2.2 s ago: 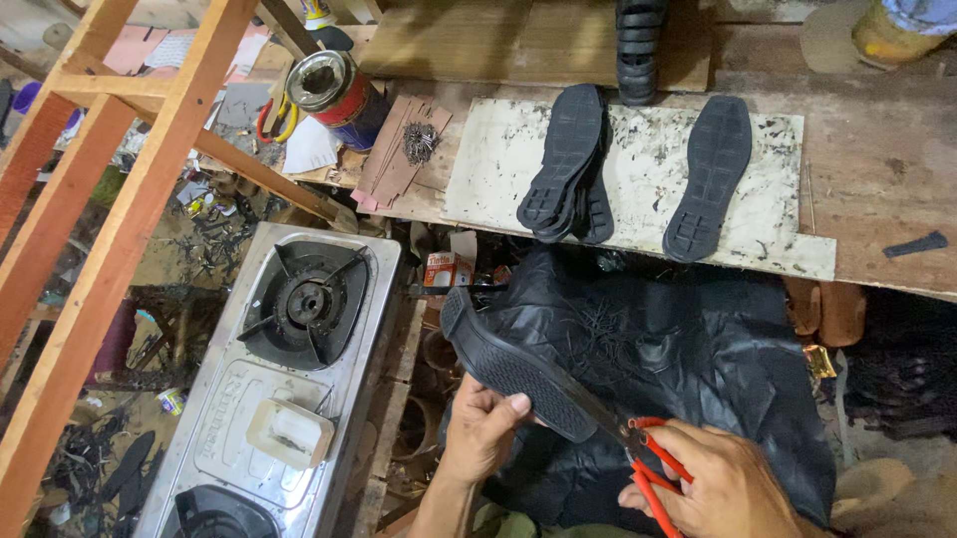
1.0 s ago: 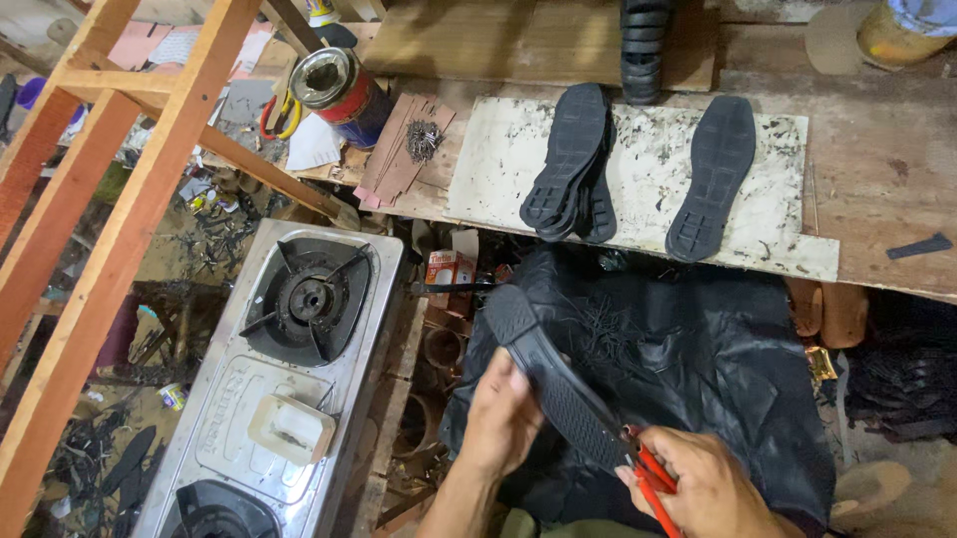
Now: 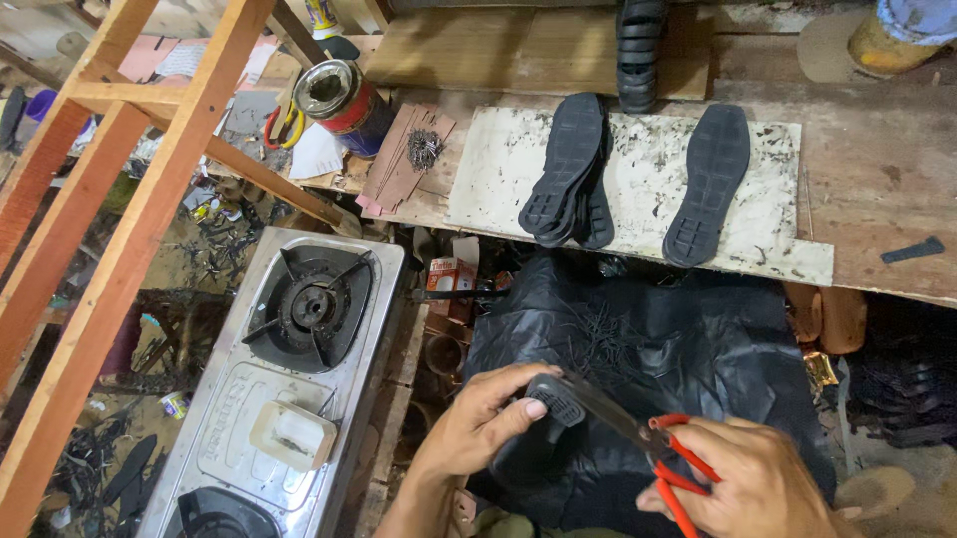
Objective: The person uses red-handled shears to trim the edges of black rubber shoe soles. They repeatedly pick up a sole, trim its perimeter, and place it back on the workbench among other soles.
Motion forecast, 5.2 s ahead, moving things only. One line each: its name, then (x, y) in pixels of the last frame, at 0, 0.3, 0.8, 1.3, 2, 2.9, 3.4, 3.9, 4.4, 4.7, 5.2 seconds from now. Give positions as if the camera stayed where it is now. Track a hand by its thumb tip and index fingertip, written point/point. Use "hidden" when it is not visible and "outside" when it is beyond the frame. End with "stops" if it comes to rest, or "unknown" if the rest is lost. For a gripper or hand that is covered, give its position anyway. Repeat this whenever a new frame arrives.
red-handled shears: (655, 442) (676, 455) (669, 448) (656, 451) (674, 464) (652, 404) (701, 408) (683, 415) stops
black rubber shoe sole: (538, 427) (535, 436) (530, 437) (559, 427) (539, 418) (506, 448) (569, 374) (718, 181) (719, 176) (712, 183) (712, 183)
black rubber shoe sole: (565, 164) (565, 164) (565, 164) (565, 164) (565, 164) (565, 164) (565, 164) (565, 164) (565, 164) (572, 157) (559, 275)
left hand: (538, 408)/(554, 377) (538, 413)/(558, 380) (534, 415)/(554, 379) (549, 430)/(570, 403) (540, 436)/(546, 405) (513, 346)/(583, 370) (582, 353)/(569, 315) (691, 274)/(704, 241) (700, 258)/(697, 226) (573, 199)/(548, 180) (559, 293)/(573, 270)
right hand: (649, 508)/(661, 429) (685, 524)/(702, 472) (669, 519)/(673, 431) (660, 525)/(668, 449) (699, 530)/(707, 480) (642, 460)/(668, 408) (676, 434)/(702, 414) (675, 448)/(698, 420) (669, 445)/(697, 414) (663, 440)/(694, 407) (670, 441)/(695, 411)

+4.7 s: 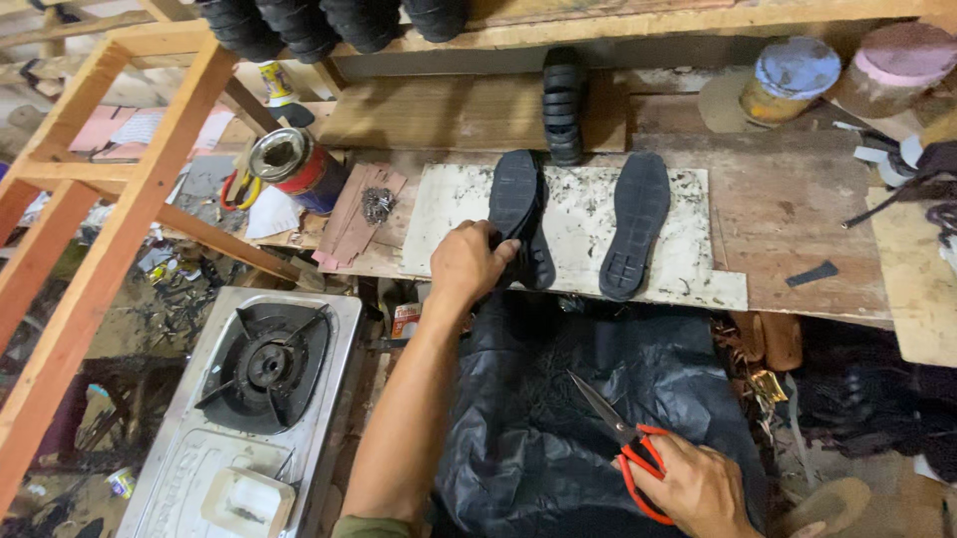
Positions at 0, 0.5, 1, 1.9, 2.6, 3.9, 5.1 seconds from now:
red-handled shears: (628, 436) (629, 436) (608, 470) (604, 488) (606, 496) (604, 478) (583, 457)
black rubber shoe sole: (510, 206) (500, 314) (477, 366) (477, 383) (502, 405) (528, 436) (516, 421)
left hand: (514, 243)/(491, 227) (502, 331)/(515, 309) (490, 390)/(487, 352) (491, 403)/(487, 362) (497, 406)/(503, 379) (526, 438)/(530, 398) (508, 436)/(514, 392)
right hand: (618, 465)/(644, 430) (625, 466)/(645, 434) (606, 516)/(610, 466) (600, 537)/(601, 484) (598, 525)/(597, 494) (603, 504)/(595, 479) (569, 508)/(583, 438)

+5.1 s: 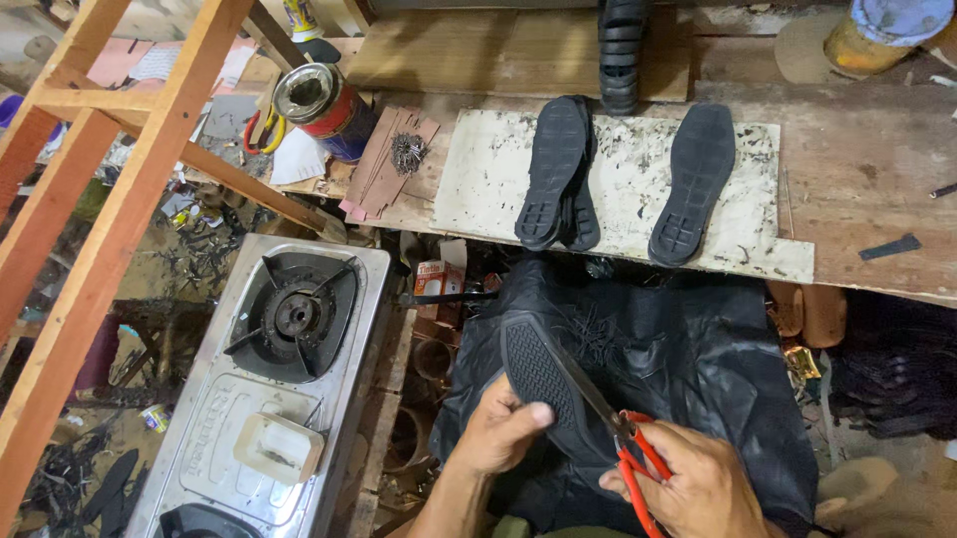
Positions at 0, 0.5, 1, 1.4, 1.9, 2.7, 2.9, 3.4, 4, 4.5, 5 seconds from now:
red-handled shears: (622, 430) (621, 425) (624, 424) (632, 424) (641, 426) (652, 441) (666, 451) (636, 389) (635, 426) (636, 445) (637, 444)
black rubber shoe sole: (556, 392) (549, 386) (558, 396) (557, 393) (552, 397) (547, 417) (549, 424) (598, 419) (496, 369) (498, 372) (510, 382)
left hand: (545, 406)/(552, 361) (536, 379)/(538, 341) (544, 389)/(549, 354) (544, 390)/(549, 353) (537, 394)/(550, 372) (531, 411)/(547, 399) (531, 420)/(546, 409) (587, 445)/(593, 406) (518, 383)/(526, 366) (506, 384)/(513, 362) (522, 401)/(529, 371)
right hand: (605, 481)/(622, 412) (600, 471)/(619, 407) (604, 473)/(622, 405) (617, 471)/(626, 417) (635, 485)/(643, 427) (653, 506)/(660, 427) (677, 519)/(676, 453) (619, 437)/(643, 429) (626, 483)/(639, 430) (637, 507)/(646, 437) (633, 513)/(644, 439)

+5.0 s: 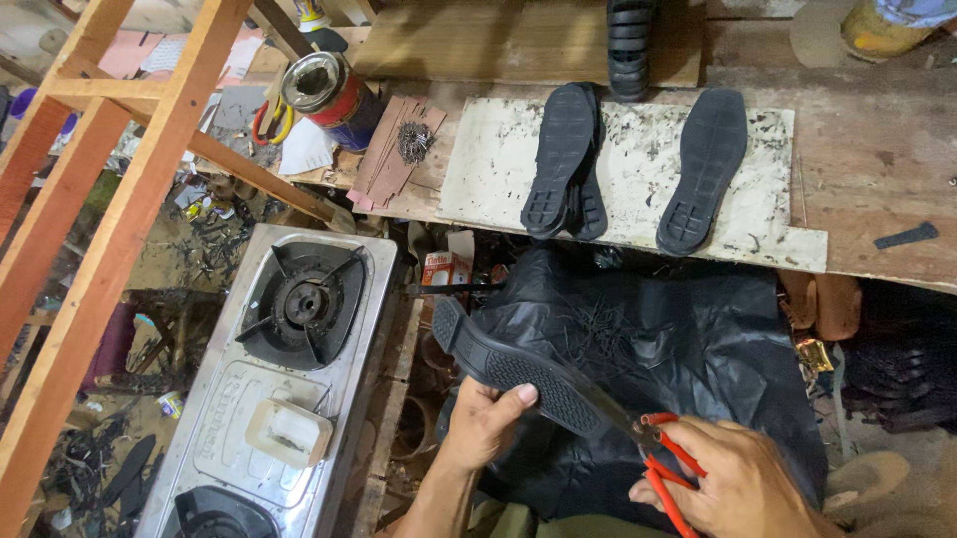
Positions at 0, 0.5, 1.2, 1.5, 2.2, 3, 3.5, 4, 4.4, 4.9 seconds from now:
red-handled shears: (644, 435) (649, 430) (651, 419) (624, 398) (669, 439) (671, 442) (683, 416) (625, 386) (635, 382) (649, 388)
black rubber shoe sole: (516, 371) (532, 383) (540, 368) (573, 391) (524, 421) (525, 414) (510, 391) (549, 417) (533, 427) (519, 436)
left hand: (529, 390)/(536, 360) (546, 412)/(558, 387) (509, 358)/(523, 328) (546, 381)/(560, 359) (524, 401)/(545, 365) (526, 417)/(541, 381) (511, 422)/(517, 330) (497, 352)/(566, 359) (513, 358)/(566, 405) (513, 359)/(556, 420)
right hand: (640, 503)/(652, 429) (637, 487)/(652, 429) (629, 462)/(651, 420) (610, 460)/(630, 384) (678, 509)/(684, 451) (685, 516)/(689, 461) (682, 475)/(689, 423) (616, 436)/(650, 381) (624, 438)/(651, 383) (652, 445)/(678, 385)

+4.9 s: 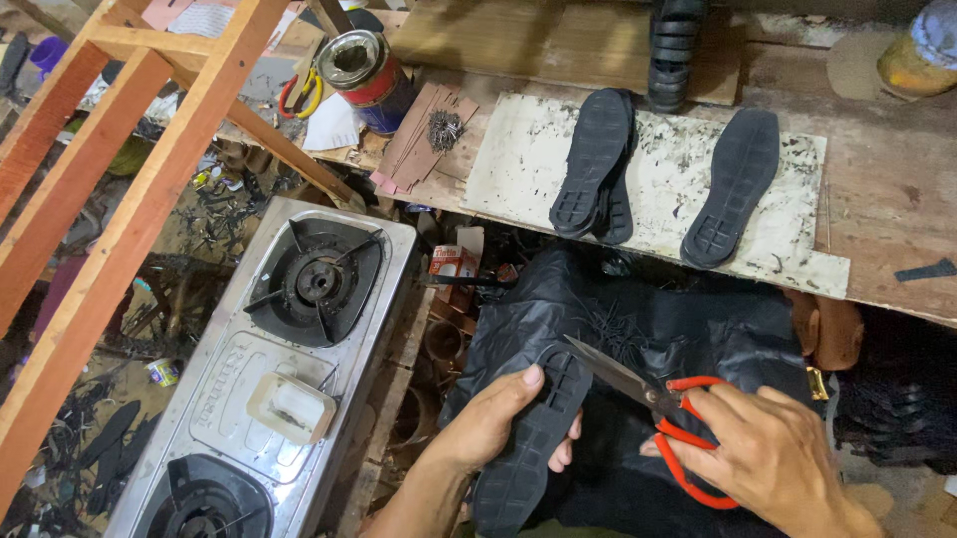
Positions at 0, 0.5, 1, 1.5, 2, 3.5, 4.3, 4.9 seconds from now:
red-handled shears: (661, 402) (689, 404) (687, 399) (746, 382) (751, 397) (705, 397) (692, 393) (681, 419)
black rubber shoe sole: (534, 436) (516, 374) (576, 403) (585, 436) (793, 173) (736, 191) stops
black rubber shoe sole: (591, 161) (591, 161) (591, 161) (591, 161) (591, 161) (591, 161) (596, 153) (592, 329)
left hand: (534, 360)/(569, 425) (512, 359)/(517, 302) (588, 422)/(580, 388) (608, 428)/(617, 392) (716, 269)/(728, 239) (671, 232)/(660, 236) (588, 198)/(572, 177) (588, 347)/(586, 313)
right hand: (659, 458)/(690, 401) (689, 463)/(697, 417) (657, 458)/(665, 403) (684, 439)/(698, 406) (701, 421)/(713, 407) (669, 423)/(687, 407) (662, 424)/(686, 404) (659, 445)/(678, 428)

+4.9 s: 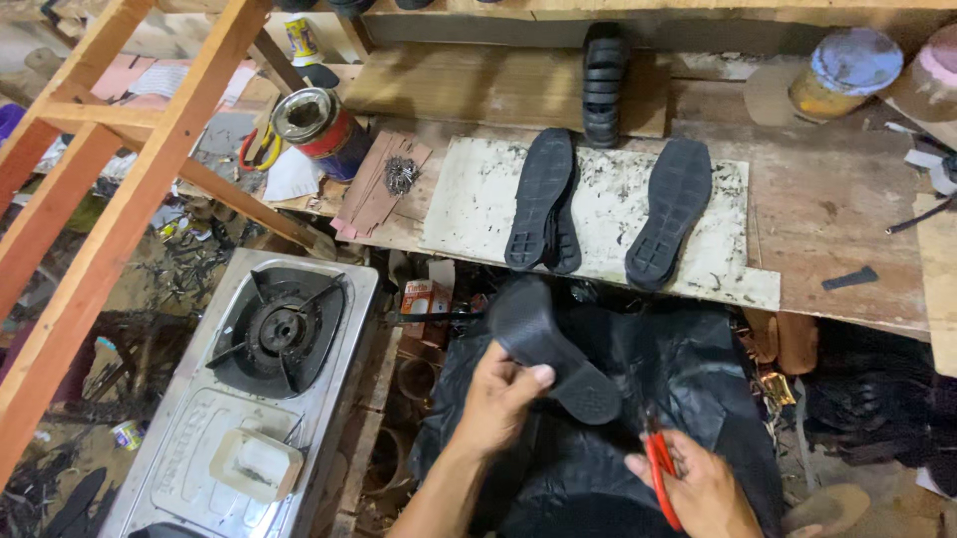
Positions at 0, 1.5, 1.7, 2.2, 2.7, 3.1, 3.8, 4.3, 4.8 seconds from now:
red-handled shears: (652, 433) (620, 474) (621, 483) (619, 481) (615, 481) (615, 472) (597, 452) (603, 452) (602, 460)
black rubber shoe sole: (550, 353) (524, 382) (528, 387) (535, 405) (538, 411) (544, 421) (529, 432) (529, 436) (526, 417)
left hand: (550, 371)/(545, 337) (529, 401)/(522, 363) (528, 404)/(524, 365) (531, 404)/(526, 361) (539, 412)/(531, 367) (534, 415)/(530, 369) (530, 412)/(528, 375) (530, 424)/(531, 385) (502, 409)/(515, 380)
right hand: (633, 462)/(651, 443) (610, 520)/(618, 475) (606, 523)/(614, 481) (616, 524)/(610, 479) (608, 519)/(604, 484) (616, 503)/(610, 478) (585, 486)/(600, 445) (590, 496)/(604, 452) (582, 507)/(604, 466)

